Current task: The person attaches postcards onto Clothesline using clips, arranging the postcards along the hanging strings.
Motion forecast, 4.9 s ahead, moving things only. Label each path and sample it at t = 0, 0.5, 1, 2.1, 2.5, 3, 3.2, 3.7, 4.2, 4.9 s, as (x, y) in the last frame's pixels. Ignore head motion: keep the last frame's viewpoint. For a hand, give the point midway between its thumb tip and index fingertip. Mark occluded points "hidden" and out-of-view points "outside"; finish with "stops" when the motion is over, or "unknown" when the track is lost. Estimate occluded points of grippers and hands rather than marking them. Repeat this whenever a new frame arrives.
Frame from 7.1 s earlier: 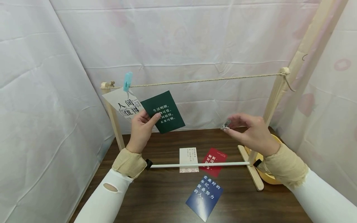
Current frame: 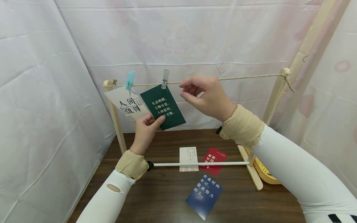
left hand: (163, 116) (169, 125) (174, 136) (185, 154) (188, 161) (192, 168) (193, 171) (196, 178) (199, 183) (205, 191)
right hand: (180, 91) (192, 101) (202, 108) (216, 122) (221, 127) (227, 131) (230, 133) (235, 140) (239, 143) (246, 148)

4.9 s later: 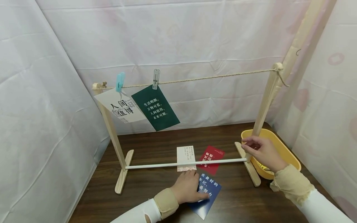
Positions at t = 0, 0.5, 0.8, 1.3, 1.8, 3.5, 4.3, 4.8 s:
dark blue postcard: (203, 195) (203, 195) (203, 195) (202, 193) (199, 189) (194, 181) (194, 180) (194, 175)
left hand: (203, 190) (205, 193) (205, 196) (204, 193) (199, 187) (192, 182) (192, 181) (191, 176)
right hand: (242, 145) (250, 148) (253, 147) (260, 146) (261, 145) unknown

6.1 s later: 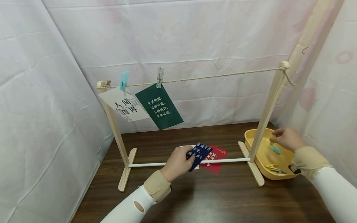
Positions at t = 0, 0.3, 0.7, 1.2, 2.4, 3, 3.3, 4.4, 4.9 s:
dark blue postcard: (196, 157) (197, 152) (199, 148) (201, 142) (206, 127) (207, 123) (207, 118) (199, 104) (198, 103)
yellow clothespin: (273, 140) (272, 138) (271, 134) (270, 129) (263, 124) (256, 115) (253, 111) (240, 97) (231, 88)
left hand: (195, 155) (195, 151) (197, 147) (199, 141) (203, 126) (204, 122) (203, 118) (195, 105) (193, 103)
right hand: (274, 137) (275, 135) (273, 132) (271, 128) (266, 123) (258, 114) (255, 110) (243, 96) (236, 85)

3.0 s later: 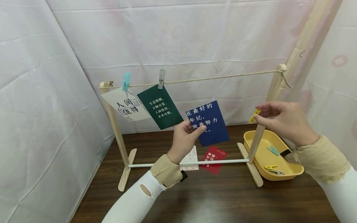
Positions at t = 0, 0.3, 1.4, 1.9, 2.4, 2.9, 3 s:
dark blue postcard: (208, 123) (207, 119) (200, 105) (199, 104) (198, 103) (198, 103) hidden
yellow clothespin: (255, 116) (252, 112) (240, 98) (231, 89) (219, 81) (209, 73) hidden
left hand: (204, 123) (204, 118) (195, 106) (194, 104) stops
right hand: (257, 115) (254, 111) (242, 97) (236, 86) (226, 76) (213, 66) unknown

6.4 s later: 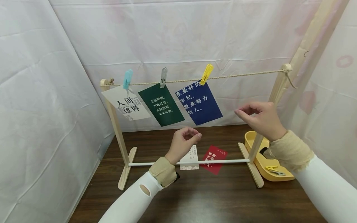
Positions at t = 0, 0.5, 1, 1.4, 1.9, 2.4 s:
left hand: (200, 136) (198, 141) (195, 144) (193, 145) (191, 146) (188, 147)
right hand: (238, 113) (242, 125) (244, 136) (247, 143) (254, 148) (262, 155)

